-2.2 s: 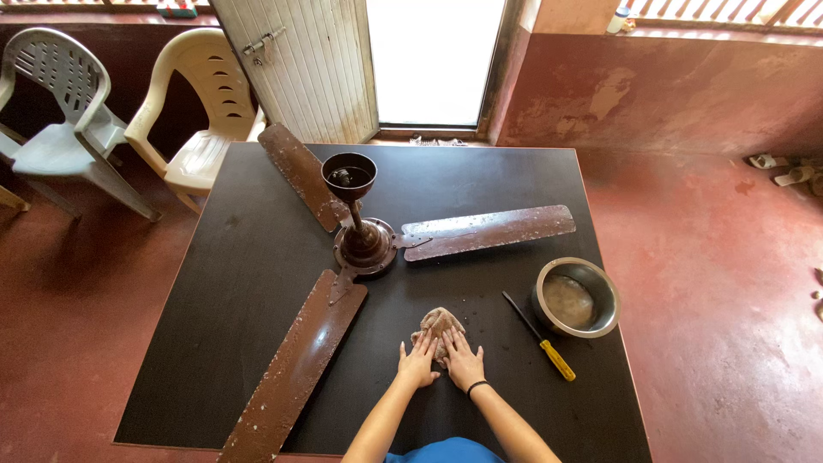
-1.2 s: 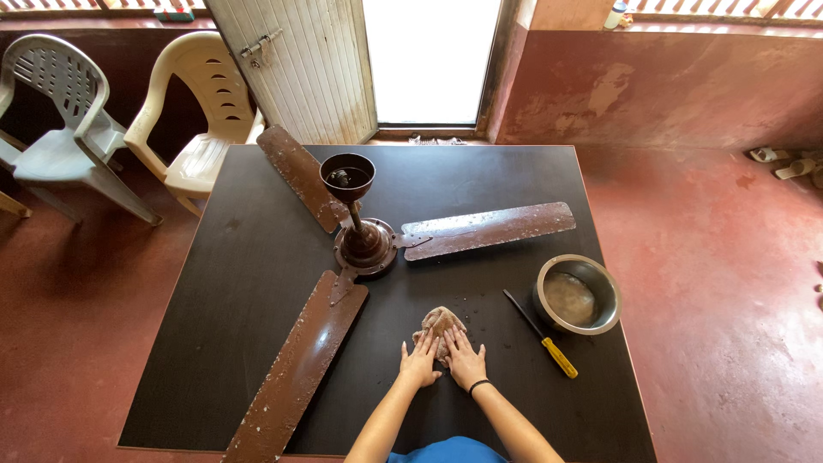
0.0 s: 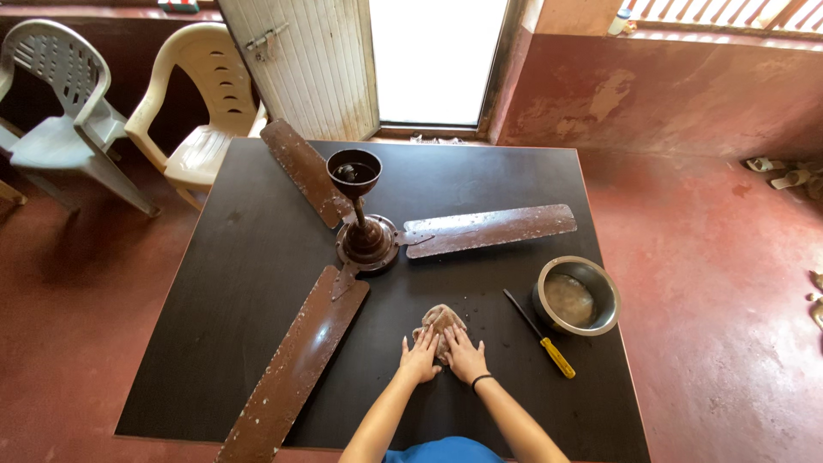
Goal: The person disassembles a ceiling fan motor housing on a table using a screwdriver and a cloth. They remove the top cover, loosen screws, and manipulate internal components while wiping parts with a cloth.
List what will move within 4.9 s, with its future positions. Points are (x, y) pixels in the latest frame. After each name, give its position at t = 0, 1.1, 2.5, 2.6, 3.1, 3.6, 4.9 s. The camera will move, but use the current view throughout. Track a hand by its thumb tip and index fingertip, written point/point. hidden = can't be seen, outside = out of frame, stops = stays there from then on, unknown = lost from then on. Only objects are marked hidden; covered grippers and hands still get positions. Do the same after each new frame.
brown three-blade ceiling fan: (368, 242) (368, 242) (354, 242) (353, 242) (344, 240) (326, 251) (324, 261)
left hand: (441, 371)/(438, 330) (383, 320)/(380, 305) (308, 290)/(307, 302) (305, 288)/(305, 300) (287, 282)/(287, 291) (264, 289)/(263, 298) (252, 280)/(249, 276)
right hand: (444, 353)/(444, 325) (416, 295)/(416, 283) (355, 218)/(355, 215) (353, 216)/(353, 211) (341, 217)/(340, 211) (326, 231)/(321, 223) (326, 248)/(334, 230)

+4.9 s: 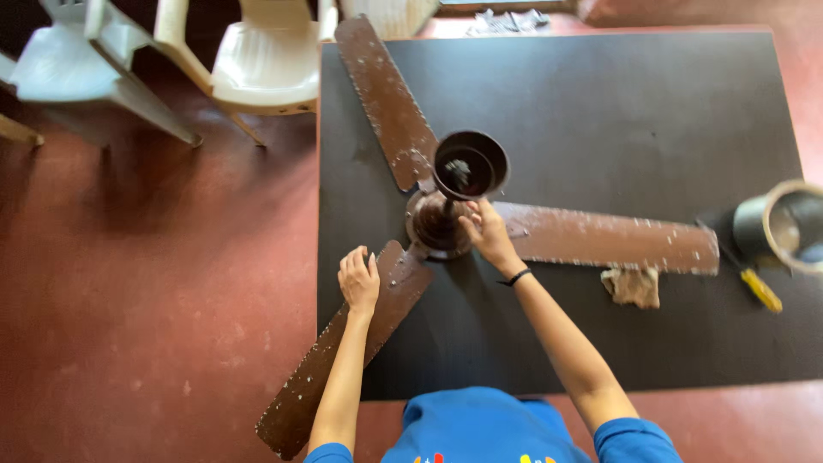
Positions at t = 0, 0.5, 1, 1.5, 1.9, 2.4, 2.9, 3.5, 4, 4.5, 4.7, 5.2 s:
brown three-blade ceiling fan: (440, 223) (460, 225) stops
yellow-handled screwdriver: (743, 269) (743, 269) (743, 269) (743, 269) (743, 269) (756, 276) (761, 287) (781, 310) (711, 298) (670, 293) (653, 284) (603, 255)
left hand: (371, 256)/(364, 251) (478, 275)/(477, 269) (594, 313)/(594, 307) (699, 318)/(696, 312) (718, 294)/(715, 289) (750, 296)/(747, 291) (771, 306)/(769, 296) (767, 306)/(777, 300) (705, 308)/(703, 301) (672, 302)/(663, 293) (651, 296)/(644, 288) (585, 263)/(580, 251)
right hand: (463, 218)/(469, 194) (544, 269)/(546, 256) (645, 308)/(648, 295) (749, 323)/(750, 311) (763, 295)/(768, 284) (771, 296)/(780, 279) (783, 308)/(787, 291) outside (770, 306)/(772, 282) (713, 299)/(717, 275) (689, 289)/(696, 266) (622, 252)/(629, 230)

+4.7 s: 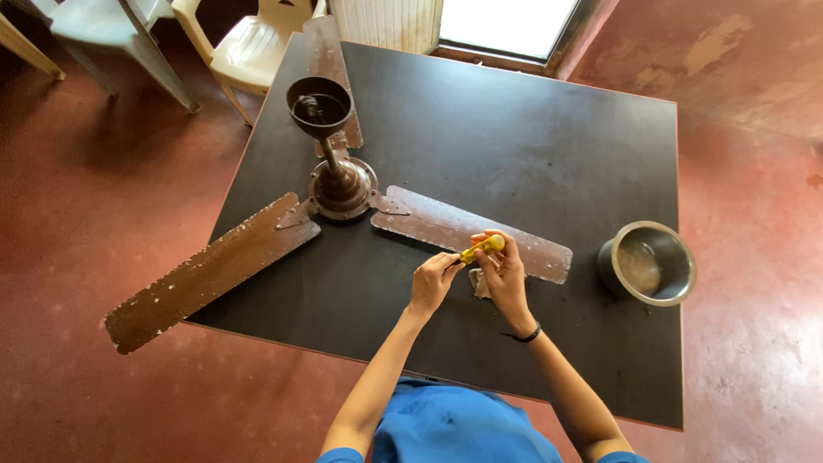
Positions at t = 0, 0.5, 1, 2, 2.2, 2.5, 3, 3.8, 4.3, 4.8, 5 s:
brown three-blade ceiling fan: (342, 188) (342, 188) (342, 188) (342, 188) (342, 188) (350, 192) (356, 196) (353, 192) stops
yellow-handled screwdriver: (467, 255) (428, 220) (410, 198) (387, 177) (389, 179) (385, 178) (377, 176) (380, 172) (381, 175) (406, 168) (386, 179)
dark brown fan canopy cup: (319, 105) (319, 105) (319, 105) (329, 114) (330, 114) (338, 123) (341, 126) (341, 125) (345, 127) stops
left hand: (462, 264)/(459, 257) (398, 215)/(397, 205) (336, 131)/(302, 90) (346, 144)/(304, 105) (343, 144)/(306, 105) (348, 161)/(321, 130) (344, 163)/(343, 159) stops
right hand: (478, 253)/(485, 233) (429, 210)/(437, 192) (408, 183)/(422, 163) (353, 134)/(358, 116) (349, 137)/(357, 117) (339, 148)/(352, 123) (331, 140)/(346, 126) (329, 133)/(350, 128) (331, 137)/(349, 131) stops

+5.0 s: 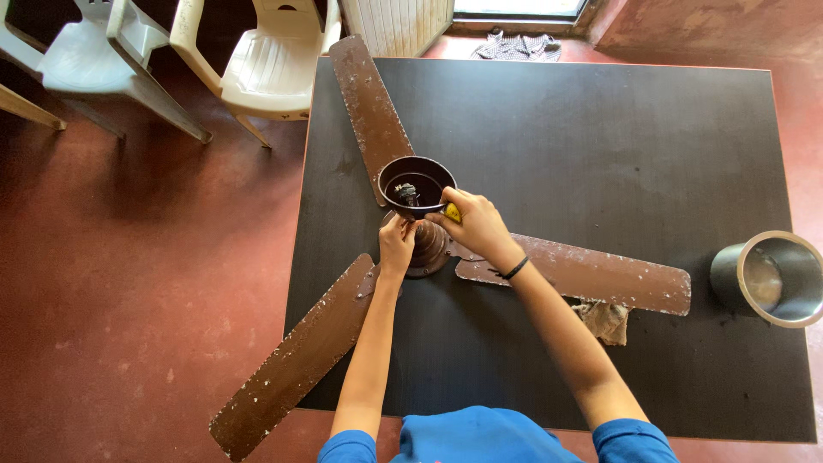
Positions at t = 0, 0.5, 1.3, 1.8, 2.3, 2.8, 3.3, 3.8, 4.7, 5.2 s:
brown three-blade ceiling fan: (424, 246) (423, 249) (421, 253) (422, 255) (422, 258) (428, 251) (428, 236) (427, 219) stops
yellow-handled screwdriver: (477, 242) (483, 255) (479, 271) (476, 260) (525, 262) (518, 250) (499, 226) (474, 216) (470, 236) (470, 238)
dark brown fan canopy cup: (417, 186) (418, 195) (417, 215) (413, 220) (411, 222) (426, 218) stops
left hand: (418, 221)/(416, 212) (416, 224)/(411, 219) (424, 240)/(402, 216) (416, 246)/(391, 225) (400, 235)/(386, 218) (417, 195)/(416, 179) (420, 206)/(424, 189) (421, 204)/(427, 188) stops
right hand: (427, 217)/(444, 203) (426, 231)/(441, 218) (425, 247)/(438, 236) (439, 247)/(460, 202) (523, 225)/(535, 209) (525, 226)/(529, 221) (499, 214)/(506, 206) (473, 212)/(480, 204) (468, 238)/(471, 232) (465, 239)/(468, 234)

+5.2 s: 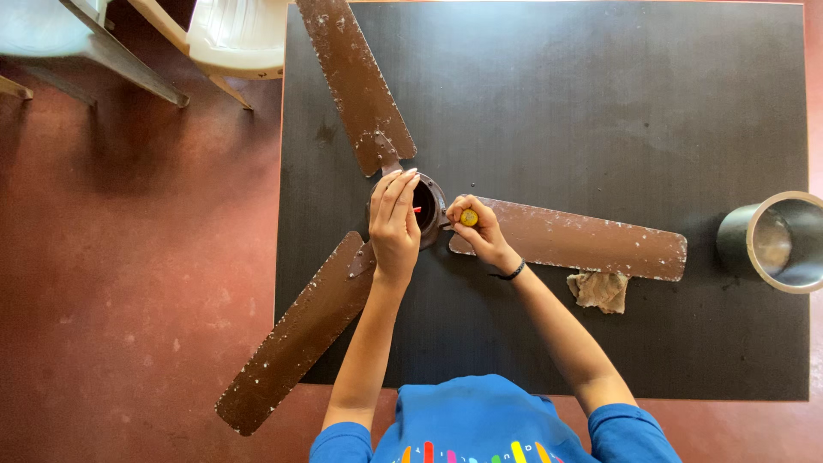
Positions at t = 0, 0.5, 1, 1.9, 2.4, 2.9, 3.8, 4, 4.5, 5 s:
yellow-handled screwdriver: (460, 223) (465, 228) (470, 230) (471, 229) (472, 227) (449, 240) (457, 216) stops
left hand: (410, 191)/(416, 175) (417, 193)/(422, 177) (425, 201)/(432, 181) (425, 194)/(431, 178) (421, 195)/(429, 180) (421, 196)/(430, 177) (401, 174)/(408, 156) (410, 186)/(418, 172) (460, 225)/(474, 203) (471, 220)/(466, 204)
right hand: (455, 224)/(458, 218) (460, 226)/(466, 226) (472, 218)/(473, 231) (479, 220)/(481, 236) (477, 220)/(483, 235) (433, 246)/(448, 248) (451, 210)/(466, 195) (448, 216)/(464, 189) (457, 220)/(492, 185) (457, 224)/(467, 204)

